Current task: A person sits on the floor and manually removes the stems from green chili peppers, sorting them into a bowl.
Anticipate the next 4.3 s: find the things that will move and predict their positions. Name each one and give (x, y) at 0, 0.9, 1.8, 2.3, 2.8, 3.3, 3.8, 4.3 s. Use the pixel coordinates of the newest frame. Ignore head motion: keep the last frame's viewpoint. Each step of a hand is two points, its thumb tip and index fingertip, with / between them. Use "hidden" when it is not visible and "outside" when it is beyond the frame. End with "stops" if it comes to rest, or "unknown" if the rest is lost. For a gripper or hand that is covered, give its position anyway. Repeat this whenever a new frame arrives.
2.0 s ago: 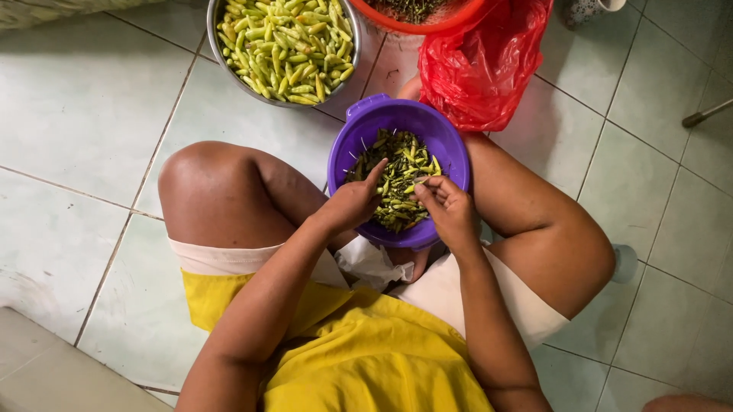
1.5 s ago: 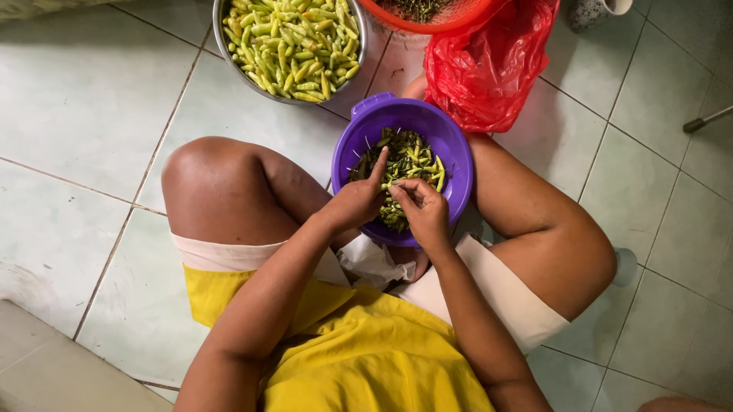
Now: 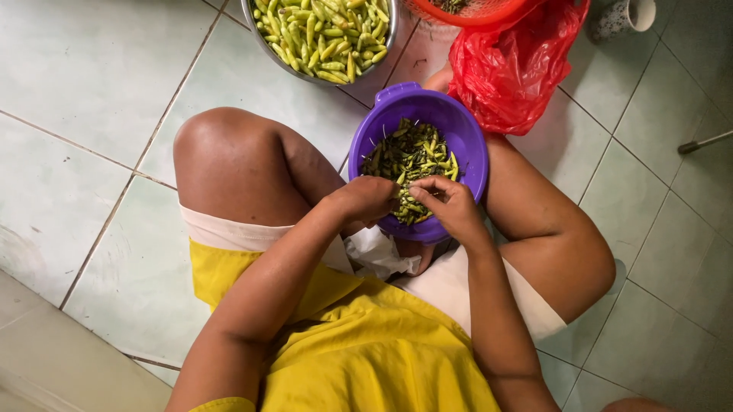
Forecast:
small green chili pepper: hidden hidden (428, 186) (412, 189) (406, 190) hidden hidden hidden
small green chili pepper: hidden hidden hidden hidden hidden hidden (408, 191) (414, 151)
left hand: (392, 204)/(387, 211) (394, 209)/(385, 214) (397, 206)/(385, 213) (397, 199)/(400, 194) (394, 207)/(379, 225) (390, 207)/(382, 221) (391, 200)/(383, 219) (399, 192)/(401, 174)
right hand: (412, 192)/(412, 189) (428, 171)/(422, 158) (432, 188)/(432, 174) (420, 192)/(428, 178) (415, 195)/(418, 188) (414, 192)/(416, 191) (396, 202)/(402, 184) (418, 156)/(423, 147)

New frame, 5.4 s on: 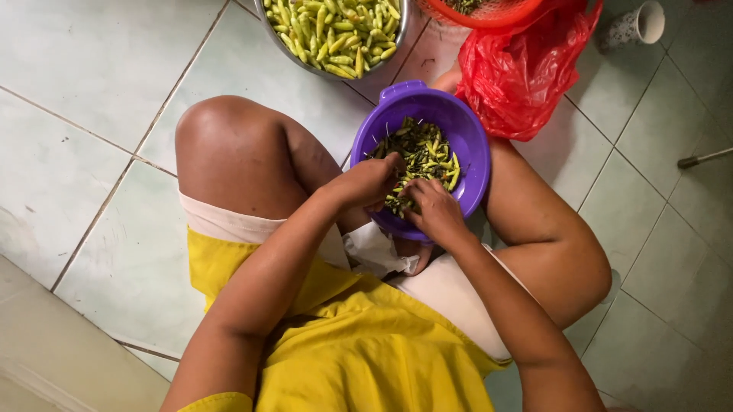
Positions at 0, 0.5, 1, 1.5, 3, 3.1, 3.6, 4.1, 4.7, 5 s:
small green chili pepper: hidden hidden hidden hidden hidden (421, 163) (411, 195) (404, 197) hidden hidden
left hand: (392, 171)/(397, 164) (392, 172)/(397, 133) (392, 172)/(400, 133) (392, 177)/(402, 153) (390, 204)/(394, 207) (388, 204)/(391, 209) (388, 194)/(397, 187) (389, 192)/(399, 183) (390, 198)/(393, 199) (390, 197)/(391, 204)
right hand: (404, 213)/(405, 198) (439, 169)/(438, 155) (402, 198)/(406, 187) (432, 188)/(429, 179) (419, 176)/(424, 165) (422, 171)/(427, 165) (422, 204)/(420, 198) (411, 203)/(414, 200) (445, 180)/(442, 167) (416, 174)/(420, 167)

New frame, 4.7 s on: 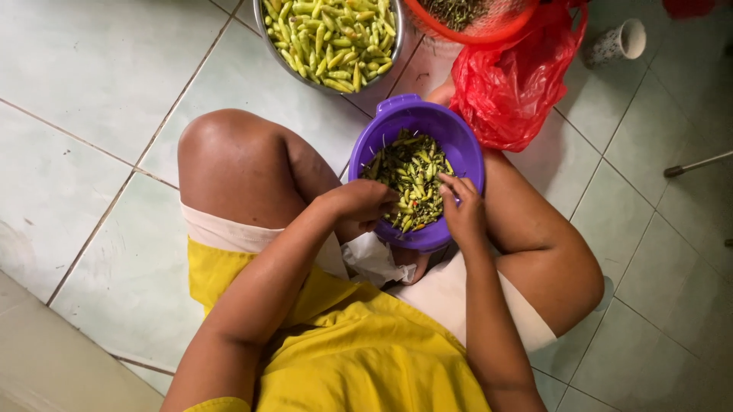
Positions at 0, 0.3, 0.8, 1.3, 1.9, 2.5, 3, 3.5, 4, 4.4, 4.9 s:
small green chili pepper: hidden hidden hidden hidden (422, 121) (410, 189) (403, 196) hidden hidden hidden hidden
left hand: (389, 209)/(392, 209) (388, 208)/(390, 215) (389, 210)/(383, 218) (390, 207)/(383, 217) (392, 207)/(386, 214) (391, 205)/(395, 201) (386, 206)/(394, 196) (389, 203)/(381, 211) (383, 209)/(375, 224) (385, 203)/(381, 208) (384, 187)/(383, 180)
right hand: (442, 189)/(439, 177) (414, 185)/(417, 178) (416, 190)/(418, 182) (420, 197)/(423, 182) (414, 120)/(418, 112) (421, 185)/(424, 177) (416, 196)/(420, 192) (397, 200)/(398, 196) (399, 187)/(390, 184) (432, 179)/(443, 167) (442, 182)/(452, 176)

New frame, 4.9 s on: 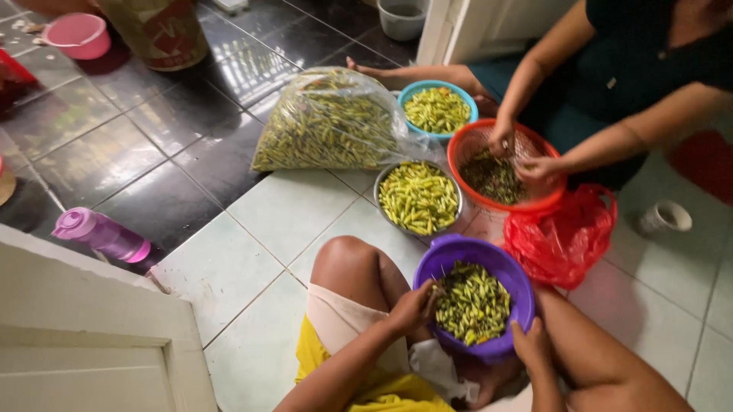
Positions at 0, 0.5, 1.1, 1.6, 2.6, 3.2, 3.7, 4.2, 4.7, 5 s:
purple plastic bowl: (473, 299) (552, 316) (658, 358) (521, 291) (535, 273) (535, 273) (535, 273) (535, 273) (505, 271) (456, 256)
red plastic bag: (559, 238) (559, 238) (559, 238) (559, 238) (559, 238) (543, 210) (479, 195) stops
small green chili pepper: hidden (402, 300) (405, 346) (411, 381) (404, 337) hidden hidden hidden hidden (398, 320)
left hand: (439, 296)/(440, 292) (404, 303)/(412, 301) (410, 351)/(414, 348) (413, 388)/(423, 383) (398, 343)/(404, 330) (398, 337)/(399, 328) (392, 345)/(395, 336) (391, 340)/(393, 333) (393, 344)/(400, 328) (395, 327)/(396, 322)
right hand: (514, 324)/(527, 322) (588, 368)/(602, 370) outside (575, 316)/(582, 308) (476, 232)/(469, 225) (498, 248)/(514, 225) (439, 224)/(441, 220) (445, 212)/(453, 188) (453, 281)/(462, 272) (407, 270)/(410, 259)

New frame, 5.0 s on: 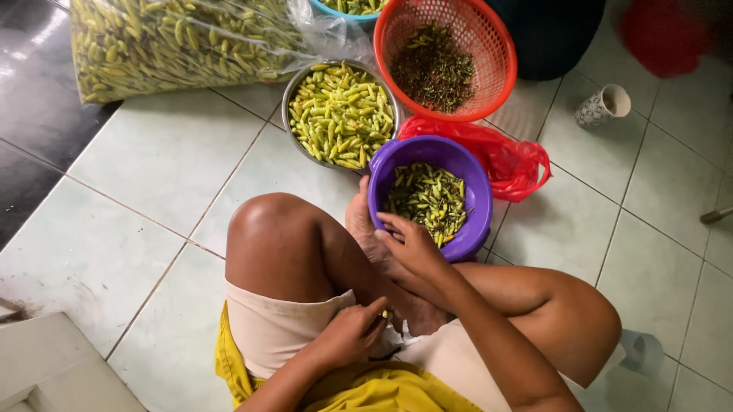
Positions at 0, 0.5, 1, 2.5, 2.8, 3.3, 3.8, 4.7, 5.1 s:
small green chili pepper: (386, 314) hidden hidden (418, 233) (419, 232) hidden hidden hidden hidden
left hand: (384, 325)/(383, 315) (378, 291)/(384, 298) (356, 238)/(371, 218) (415, 238)/(419, 235) (412, 233)/(414, 237) (416, 239)/(420, 242) (413, 239)/(418, 244) (413, 232)/(417, 246) (401, 223)/(409, 235)
right hand: (381, 237)/(379, 218) (379, 284)/(378, 273) (374, 126)/(370, 118) (427, 235)/(422, 229) (422, 234)/(422, 233) (445, 205)/(438, 194) (439, 188)/(436, 177) (437, 236)/(431, 230) (415, 235)/(415, 231)

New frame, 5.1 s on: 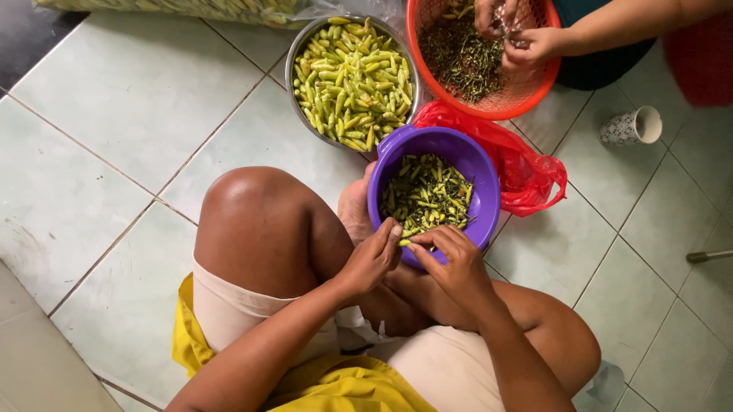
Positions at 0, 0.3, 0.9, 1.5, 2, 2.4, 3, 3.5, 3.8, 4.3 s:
small green chili pepper: (405, 243) (400, 242) (402, 254) (422, 264) (427, 266) (424, 276) (422, 286) (416, 279) (412, 273) hidden
small green chili pepper: hidden hidden hidden hidden (427, 247) (414, 260) (417, 270) (410, 263) (407, 259) (395, 194)
small green chili pepper: hidden hidden hidden hidden hidden hidden hidden hidden (436, 161) (456, 205)
left hand: (397, 229)/(402, 242) (397, 221)/(404, 235) (404, 229)/(409, 244) (416, 254)/(420, 271) (421, 260)/(424, 272) (422, 273)/(414, 280) (417, 280)/(409, 290) (413, 272)/(406, 280) (408, 267)/(402, 274) (406, 208)/(403, 203)
right hand: (411, 248)/(413, 244) (400, 245)/(403, 246) (426, 223)/(417, 218) (425, 178)/(423, 177) (439, 245)/(435, 239) (418, 259)/(418, 254) (435, 214)/(429, 217) (431, 170)/(436, 162) (437, 166)/(439, 159) (468, 211)/(470, 201)

